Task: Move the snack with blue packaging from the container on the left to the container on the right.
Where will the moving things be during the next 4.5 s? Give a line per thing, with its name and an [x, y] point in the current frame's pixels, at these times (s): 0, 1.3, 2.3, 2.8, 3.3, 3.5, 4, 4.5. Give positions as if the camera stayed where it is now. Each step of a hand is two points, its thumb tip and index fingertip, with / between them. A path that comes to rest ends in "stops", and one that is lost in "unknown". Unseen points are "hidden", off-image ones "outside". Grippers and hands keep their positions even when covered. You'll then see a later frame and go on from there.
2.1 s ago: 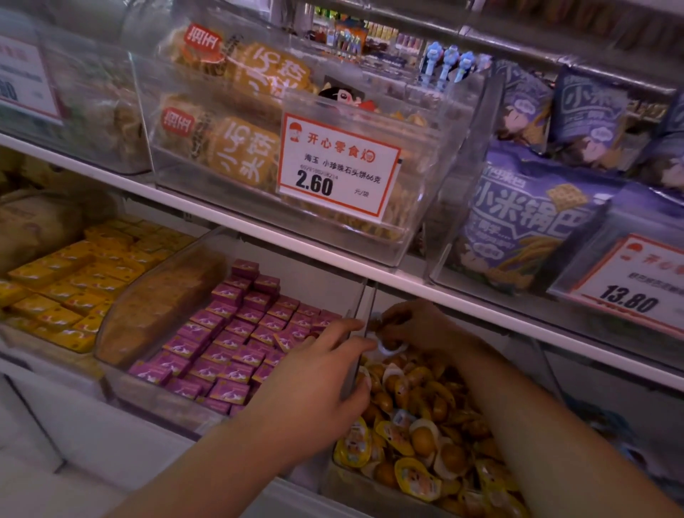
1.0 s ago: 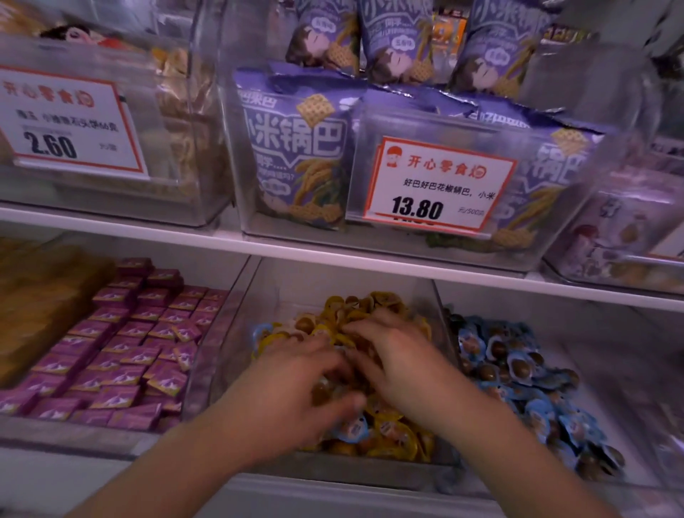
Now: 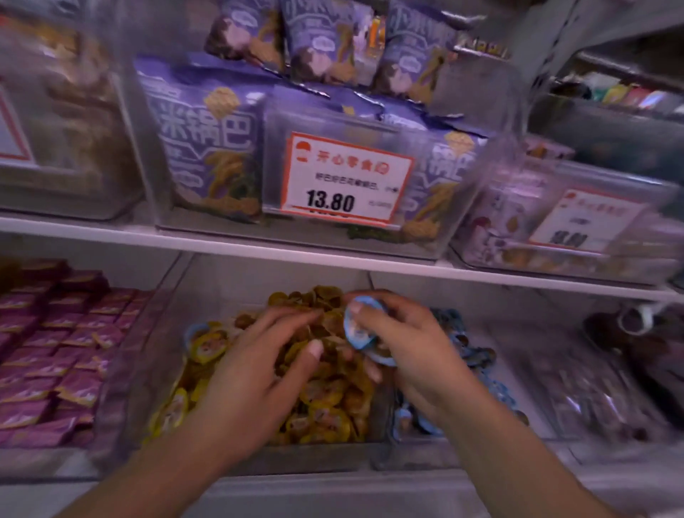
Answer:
blue snack cup: [197, 336] [222, 340] [287, 321] [319, 326] [326, 334] [365, 334] hidden hidden
blue snack cup: hidden hidden hidden [240, 374] [299, 325] [337, 337] hidden hidden
left hand: [317, 344]/[326, 319] [137, 337]/[159, 310] [247, 407]/[248, 392] [237, 384]/[263, 347] [281, 324]/[292, 310] [321, 335]/[326, 324] [316, 428]/[320, 344] [270, 329]/[284, 297]
right hand: [353, 306]/[343, 310] [220, 340]/[223, 333] [293, 319]/[304, 324] [313, 322]/[308, 298] [323, 312]/[311, 311] [324, 321]/[322, 314] [408, 285]/[404, 282] [356, 330]/[341, 309]

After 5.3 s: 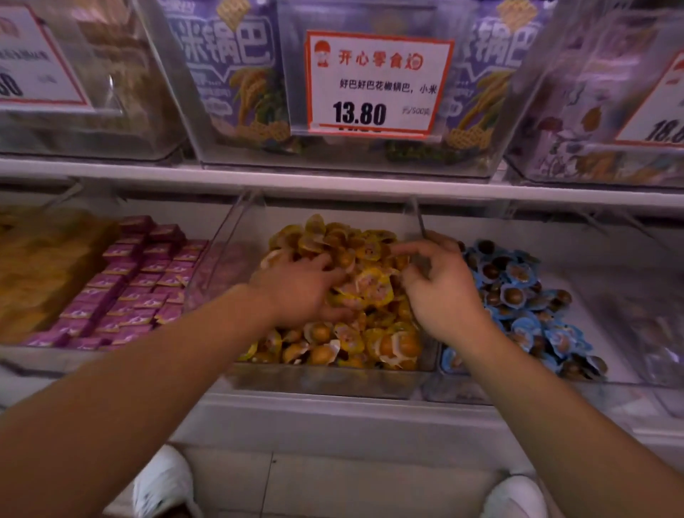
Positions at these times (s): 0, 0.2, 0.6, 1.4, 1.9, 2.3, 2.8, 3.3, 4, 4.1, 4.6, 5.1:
blue snack cup: hidden hidden hidden hidden hidden hidden [344, 286] [352, 305] [358, 285] [365, 274] [368, 289] [375, 294]
blue snack cup: hidden hidden hidden hidden hidden hidden hidden hidden [332, 270] [329, 248] [361, 263] [368, 265]
blue snack cup: hidden hidden hidden hidden hidden hidden hidden [323, 348] [323, 348] [323, 348] [323, 348] [339, 347]
left hand: [350, 315]/[347, 272] [321, 289]/[318, 264] [385, 353]/[399, 302] [324, 344]/[335, 311] [306, 322]/[303, 289] [312, 278]/[304, 276] [345, 365]/[326, 348] [328, 350]/[329, 328] [324, 264]/[321, 275] [309, 250]/[316, 251] [293, 269]/[313, 253] [348, 344]/[336, 330]
right hand: [408, 264]/[392, 249] [408, 262]/[389, 251] [408, 265]/[390, 252] [359, 330]/[339, 316] [366, 316]/[346, 295] [342, 344]/[343, 322] [347, 289]/[358, 292] [360, 287]/[343, 294] [370, 267]/[347, 272] [378, 255]/[353, 256] [356, 260]/[352, 262] [368, 262]/[361, 257]

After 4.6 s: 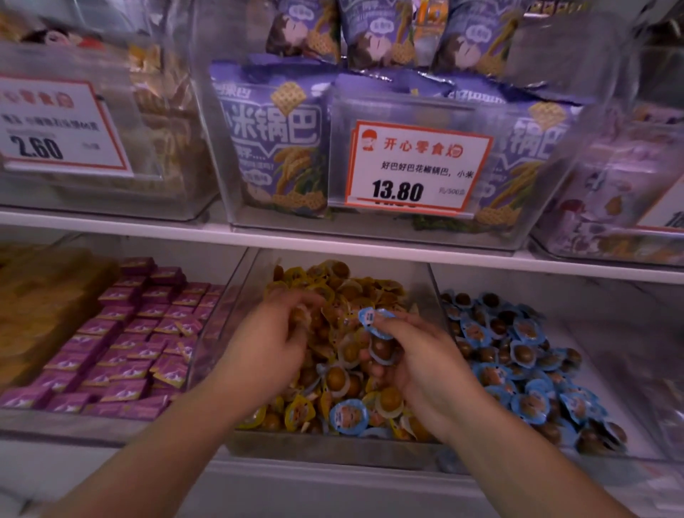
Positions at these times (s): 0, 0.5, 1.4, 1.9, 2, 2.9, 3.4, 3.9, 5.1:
blue snack cup: hidden hidden hidden hidden hidden [317, 352] [308, 331] [354, 338] hidden
blue snack cup: [374, 434] [374, 434] [374, 434] [374, 434] [373, 433] [360, 424] [361, 423] [377, 312] hidden
left hand: [304, 323]/[326, 306] [358, 405]/[346, 389] [370, 358]/[385, 355] [315, 404]/[320, 368] [313, 397]/[313, 372] [320, 334]/[309, 338] [306, 311]/[323, 314] [394, 341]/[389, 280] [348, 397]/[340, 358]
right hand: [370, 317]/[366, 318] [385, 321]/[378, 316] [533, 312]/[542, 297] [371, 363]/[345, 354] [352, 403]/[330, 397] [358, 415]/[368, 411] [350, 422]/[355, 406] [362, 312]/[351, 307] [394, 368]/[392, 345]

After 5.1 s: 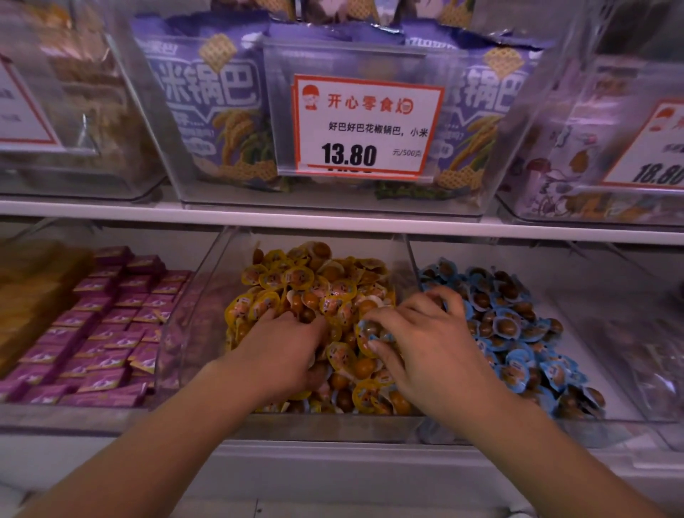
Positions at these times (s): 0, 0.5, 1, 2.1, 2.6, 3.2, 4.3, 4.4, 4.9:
blue snack cup: [375, 331] [351, 308] [343, 271] hidden hidden hidden hidden hidden hidden
blue snack cup: hidden [301, 323] [369, 293] hidden hidden hidden hidden hidden hidden
blue snack cup: hidden hidden hidden hidden hidden [302, 338] [268, 314] [255, 307] [179, 266]
left hand: [330, 376]/[322, 338] [281, 316]/[295, 305] [333, 296]/[334, 285] [286, 338]/[298, 321] [289, 332]/[293, 325] [298, 369]/[313, 328] [282, 266]/[300, 272] [262, 264]/[273, 264] [207, 253]/[221, 252]
right hand: [372, 345]/[370, 322] [336, 318]/[332, 294] [338, 281]/[339, 275] [314, 356]/[292, 347] [319, 368]/[311, 369] [296, 406]/[290, 402] [277, 306]/[265, 273] [296, 284]/[276, 262] [259, 378]/[245, 356]

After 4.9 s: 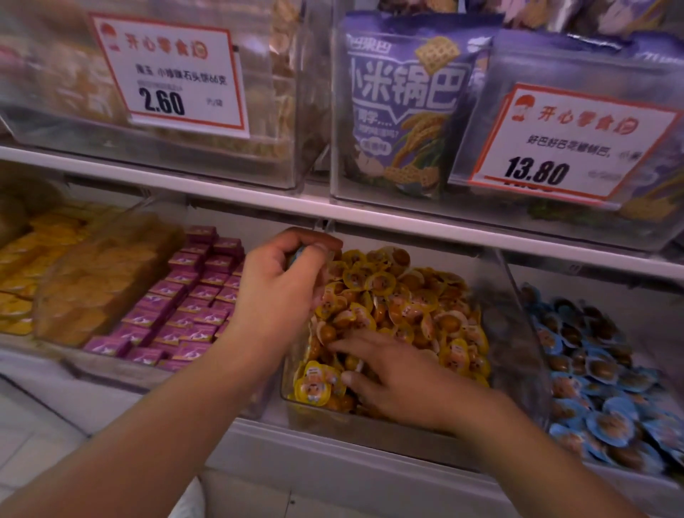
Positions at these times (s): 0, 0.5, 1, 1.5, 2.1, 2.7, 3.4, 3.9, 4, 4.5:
blue snack cup: [296, 256] [302, 262] [310, 271] [344, 282] [585, 340] hidden hidden hidden hidden hidden
blue snack cup: hidden hidden hidden [412, 309] [596, 310] hidden hidden hidden hidden hidden
left hand: [321, 247]/[339, 249] [323, 254]/[339, 256] [336, 258]/[351, 263] [381, 268]/[376, 257] [530, 343]/[529, 289] [354, 299]/[362, 278] [310, 326]/[300, 267] stops
right hand: [342, 377]/[326, 352] [358, 356]/[340, 351] [367, 381]/[362, 357] [413, 301]/[420, 308] [568, 307]/[549, 306] [593, 307]/[566, 298] [321, 387]/[323, 333] [312, 399]/[301, 363] [337, 396]/[320, 351] [379, 371]/[366, 336]

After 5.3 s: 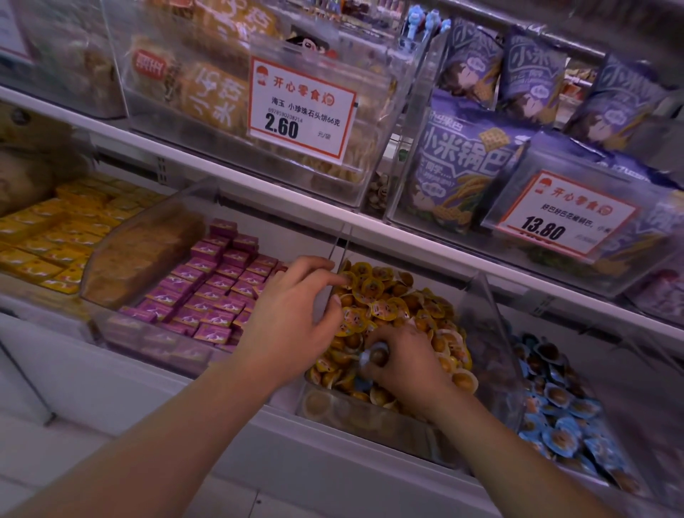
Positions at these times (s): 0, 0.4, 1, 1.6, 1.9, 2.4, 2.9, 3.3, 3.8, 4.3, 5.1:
blue snack cup: [373, 358] [363, 366] [370, 357] [360, 372] [419, 299] [319, 280] [323, 292] [369, 307] [477, 357] hidden hidden
left hand: [335, 296]/[345, 281] [345, 310]/[356, 292] [341, 297]/[352, 286] [345, 326]/[355, 308] [391, 307]/[396, 288] [319, 257]/[333, 257] [323, 270]/[343, 276] [378, 287]/[387, 284] [497, 369]/[499, 305] [451, 353]/[468, 351] [331, 327]/[343, 295]
right hand: [365, 362]/[363, 349] [363, 367]/[355, 354] [380, 334]/[390, 328] [364, 376]/[365, 366] [391, 298]/[398, 276] [370, 376]/[356, 374] [382, 382]/[364, 371] [414, 324]/[419, 308] [477, 321]/[450, 312] [625, 368]/[594, 383] [339, 364]/[325, 380]

